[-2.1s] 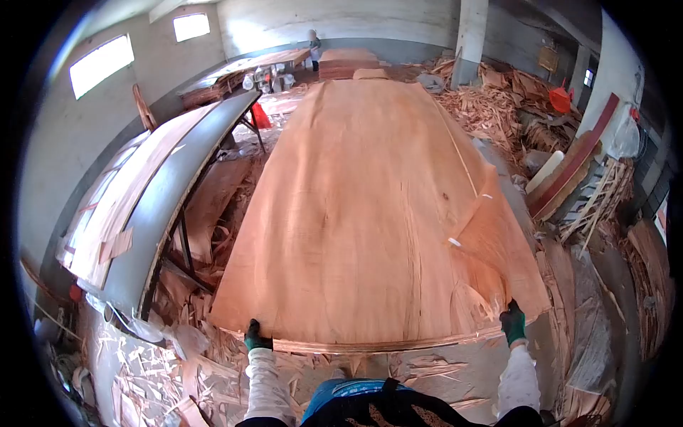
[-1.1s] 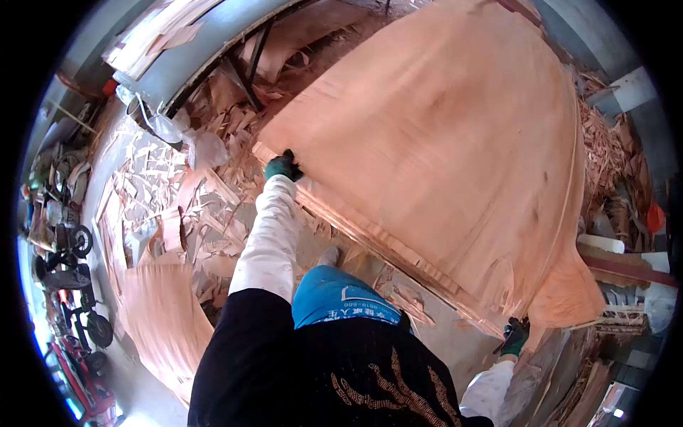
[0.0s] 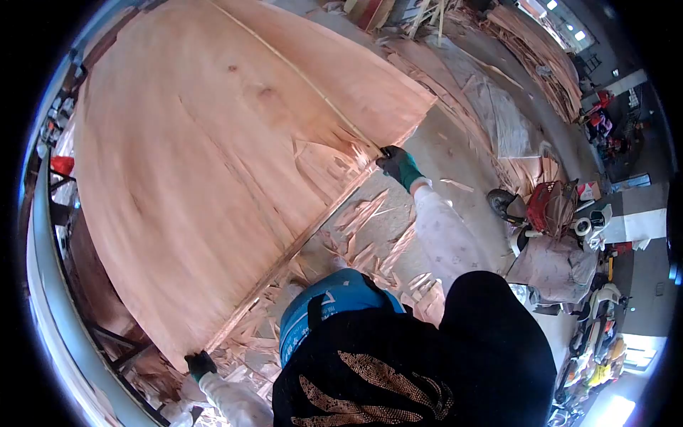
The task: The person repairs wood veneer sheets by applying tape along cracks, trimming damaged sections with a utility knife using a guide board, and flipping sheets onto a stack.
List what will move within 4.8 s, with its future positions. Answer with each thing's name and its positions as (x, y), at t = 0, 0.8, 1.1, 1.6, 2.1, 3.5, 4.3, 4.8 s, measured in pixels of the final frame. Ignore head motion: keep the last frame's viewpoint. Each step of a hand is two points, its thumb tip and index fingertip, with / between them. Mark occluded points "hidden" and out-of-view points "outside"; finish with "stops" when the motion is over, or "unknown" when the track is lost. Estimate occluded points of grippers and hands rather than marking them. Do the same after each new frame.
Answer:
large wood veneer sheet: (213, 160) (230, 145) (234, 141) stops
long thin bamboo stick: (304, 77) (319, 71) stops
left hand: (201, 352)/(195, 349) (206, 303)/(193, 302) (206, 303)/(194, 303) (297, 207)/(291, 195) (310, 209)/(307, 197) (364, 181)/(361, 180) (367, 297)/(344, 310) (375, 277)/(367, 277)
right hand: (377, 162)/(380, 152) (358, 179)/(353, 174) (377, 185)/(372, 177) (360, 182)/(374, 165) (401, 156)/(391, 150) (356, 164)/(356, 163) (379, 143)/(376, 144) (428, 178)/(422, 179)

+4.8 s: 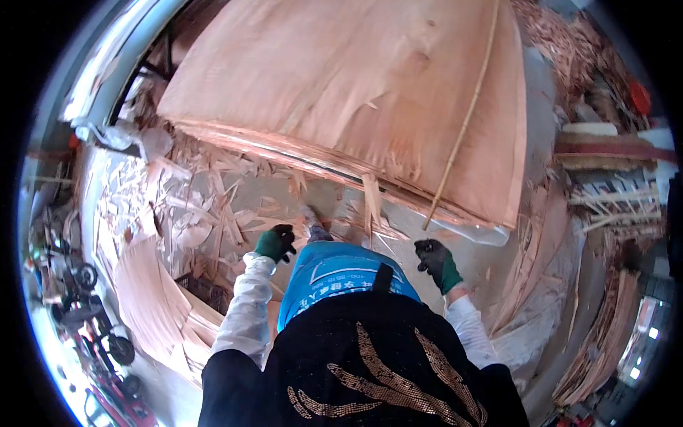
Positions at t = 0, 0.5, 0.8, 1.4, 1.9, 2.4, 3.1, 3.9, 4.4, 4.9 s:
black rectangular guide board: hidden hidden hidden hidden hidden hidden hidden (336, 182) (330, 200) (383, 281)
utility knife: hidden (366, 243) (360, 230) (349, 209) (347, 207) (364, 203) (361, 206) hidden hidden (405, 352)
left hand: (293, 235)/(292, 230) (289, 198)/(295, 195) (298, 173)/(305, 174) (317, 176)/(318, 168) (316, 173)/(316, 169) (317, 174)/(318, 168) (310, 177)/(311, 175) (299, 170)/(300, 161) (291, 217)/(294, 214) (344, 289)/(344, 283)
right hand: (420, 249)/(417, 244) (354, 224)/(351, 222) (360, 211)/(358, 210) (372, 189)/(369, 188) (368, 192)/(364, 190) (390, 195)/(392, 191) (386, 191)/(388, 192) (358, 201)/(358, 197) (367, 244)/(369, 241) (413, 336)/(421, 327)

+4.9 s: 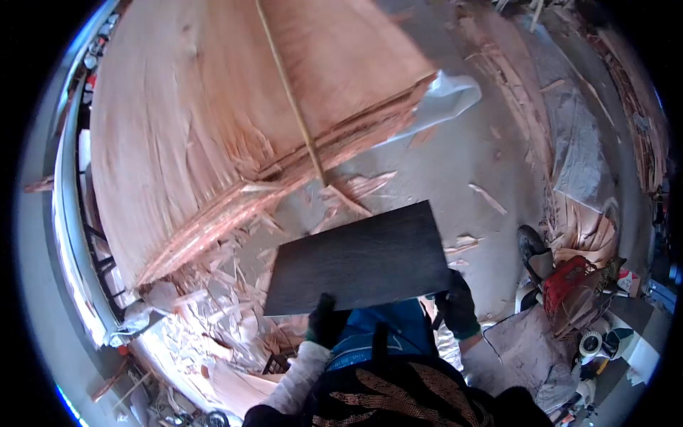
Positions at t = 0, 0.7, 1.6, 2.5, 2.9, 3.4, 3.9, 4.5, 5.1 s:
large wood veneer sheet: (213, 91) (213, 91) (213, 91) (177, 53) (174, 57) (176, 61) (178, 59) (167, 82) (154, 88)
black rectangular guide board: (357, 262) (469, 270) (447, 273) (530, 259) (535, 260) (541, 270) (545, 271) (466, 194) (271, 166)
utility knife: (439, 318) (450, 318) (421, 335) (487, 331) (489, 329) (493, 333) (496, 334) (478, 270) (358, 226)
left hand: (332, 299)/(332, 291) (369, 264)/(367, 254) (387, 120)/(370, 61) (308, 68)/(300, 73) (311, 64)/(304, 72) (302, 79)/(305, 79) (277, 73)/(274, 55) (130, 13)/(142, 2) unknown
right hand: (436, 293)/(437, 277) (487, 292)/(478, 291) (452, 304)/(447, 306) (508, 295)/(505, 289) (509, 293)/(510, 284) (514, 294)/(514, 286) (519, 295)/(518, 286) (509, 228)/(501, 210) (365, 181)/(356, 171)

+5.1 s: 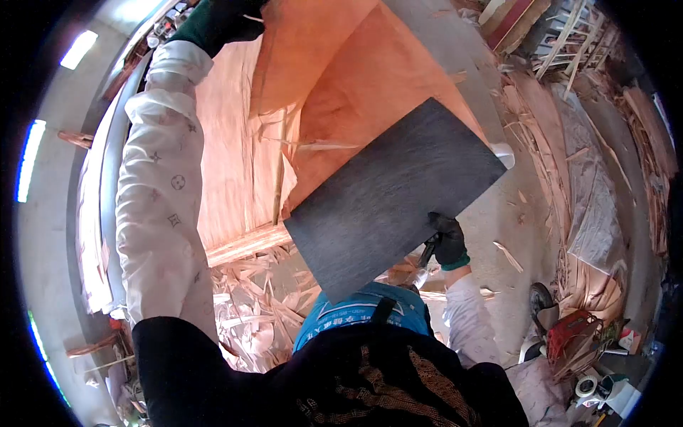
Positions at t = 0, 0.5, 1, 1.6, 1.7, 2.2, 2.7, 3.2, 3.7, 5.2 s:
large wood veneer sheet: (256, 96) (279, 120) (285, 119) (291, 119) (288, 114) (288, 114) (288, 114) (285, 107) (271, 108) (274, 97)
black rectangular guide board: (393, 197) (371, 203) (375, 192) (380, 179) (377, 198) (369, 206) (357, 194) (363, 186) (369, 173) (371, 184)
utility knife: (427, 253) (423, 260) (409, 249) (393, 237) (393, 238) (396, 236) (401, 256) (390, 181) (347, 90) (348, 76)
left hand: (243, 6)/(251, 1) (351, 32)/(355, 20) unknown

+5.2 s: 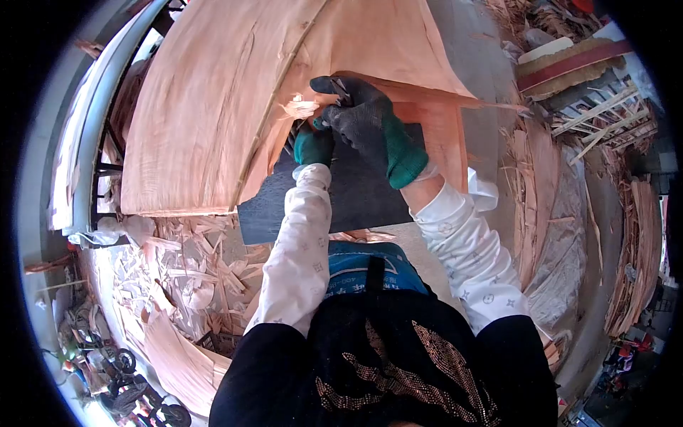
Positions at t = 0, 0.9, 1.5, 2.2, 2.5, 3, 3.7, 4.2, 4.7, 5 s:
large wood veneer sheet: (272, 69) (272, 44) stops
black rectangular guide board: (341, 187) (319, 212) stops
utility knife: (337, 88) (320, 150) (314, 176) (296, 191) (297, 190) hidden hidden hidden hidden hidden
narrow veneer scrap strip: hidden (318, 219) (318, 219) (288, 222) (299, 244) (255, 338) hidden hidden hidden hidden
left hand: (325, 123)/(309, 111) (307, 208)/(307, 208) (288, 239)/(286, 236) (288, 224)/(274, 221) (293, 231)/(287, 233) (262, 352)/(256, 347) (239, 358)/(241, 355) (174, 323)/(173, 316) (121, 287)/(121, 284) (78, 230)/(78, 229)
right hand: (326, 109)/(318, 83) (387, 233)/(380, 222) (314, 180)/(308, 175) (292, 189)/(299, 187) (292, 187)/(298, 185) (285, 194)/(285, 190) (220, 172)/(222, 173) (270, 158)/(275, 144) (122, 166)/(126, 163) (95, 211)/(99, 210)

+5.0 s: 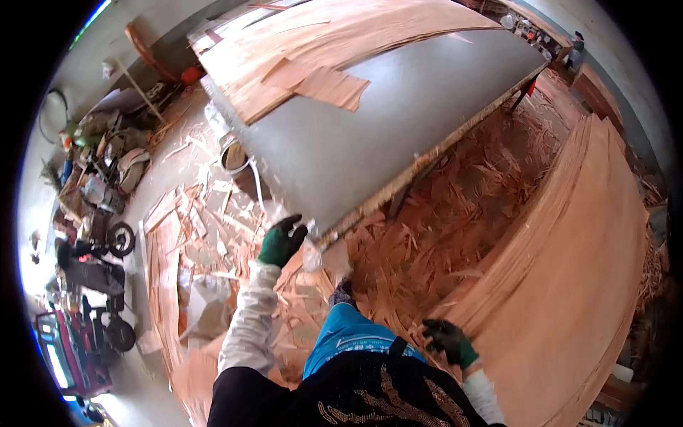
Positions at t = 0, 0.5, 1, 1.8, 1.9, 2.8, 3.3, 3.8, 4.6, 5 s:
small rectangular veneer patch: (318, 82) (319, 77) (452, 146) outside outside outside outside outside outside outside
left hand: (306, 230)/(300, 217) (357, 95)/(346, 86) (425, 157)/(427, 155) outside/(558, 423) (543, 420)/(566, 414) outside/(562, 423) outside outside outside outside
right hand: (433, 330)/(429, 324) (418, 291)/(417, 296) (502, 232)/(516, 208) outside outside outside outside stops

